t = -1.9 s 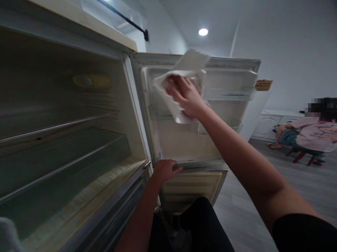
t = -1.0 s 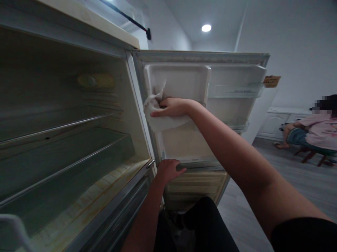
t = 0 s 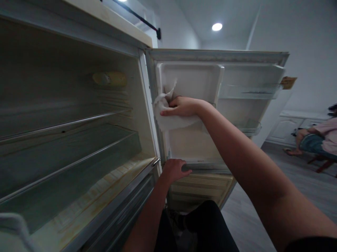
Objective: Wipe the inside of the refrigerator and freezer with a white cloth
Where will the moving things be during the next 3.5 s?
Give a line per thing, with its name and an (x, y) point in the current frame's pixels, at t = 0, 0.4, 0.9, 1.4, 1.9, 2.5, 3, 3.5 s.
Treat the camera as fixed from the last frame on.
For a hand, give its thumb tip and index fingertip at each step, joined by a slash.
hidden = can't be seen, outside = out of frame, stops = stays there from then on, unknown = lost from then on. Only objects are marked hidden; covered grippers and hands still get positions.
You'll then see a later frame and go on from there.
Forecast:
white cloth: (171, 113) (172, 112) (170, 113) (180, 116) (174, 79) (181, 87) (176, 95) (193, 97)
right hand: (159, 113)/(172, 115) (161, 113)/(173, 115) (162, 114)/(168, 112) (179, 118)/(183, 110) (181, 72)/(175, 76) (185, 84)/(185, 89) (181, 105)/(180, 96) (200, 103)/(199, 99)

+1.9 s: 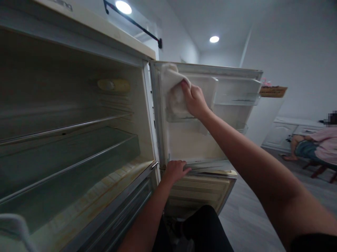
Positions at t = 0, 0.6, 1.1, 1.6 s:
white cloth: (175, 90) (181, 96) (176, 103) (191, 105)
right hand: (181, 84)/(176, 87) (185, 94)/(185, 98) (180, 112)/(180, 103) (198, 111)/(197, 107)

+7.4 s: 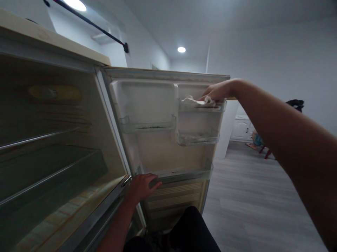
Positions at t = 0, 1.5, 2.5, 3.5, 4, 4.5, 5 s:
white cloth: (199, 102) (207, 104) (215, 116) (181, 191) (182, 187) (185, 165) (187, 149)
left hand: (161, 182)/(158, 178) (162, 181)/(159, 177) (161, 182)/(158, 178) (174, 177)/(174, 179) (206, 220)/(208, 194) (164, 178)/(161, 178) (164, 180)/(162, 180)
right hand: (202, 103)/(207, 104) (203, 119)/(198, 111) (217, 112)/(216, 114) (190, 178)/(192, 178) unknown

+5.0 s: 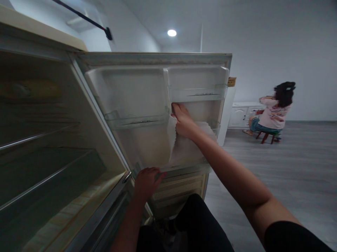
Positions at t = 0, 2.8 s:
left hand: (164, 174)/(162, 174) (178, 180)/(170, 174)

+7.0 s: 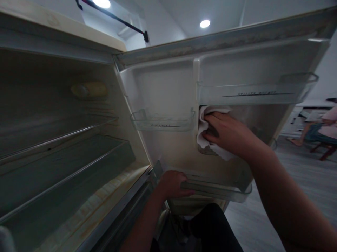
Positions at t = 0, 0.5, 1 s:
right hand: (206, 134)/(203, 123) (207, 131)/(218, 116) (213, 128)/(217, 115)

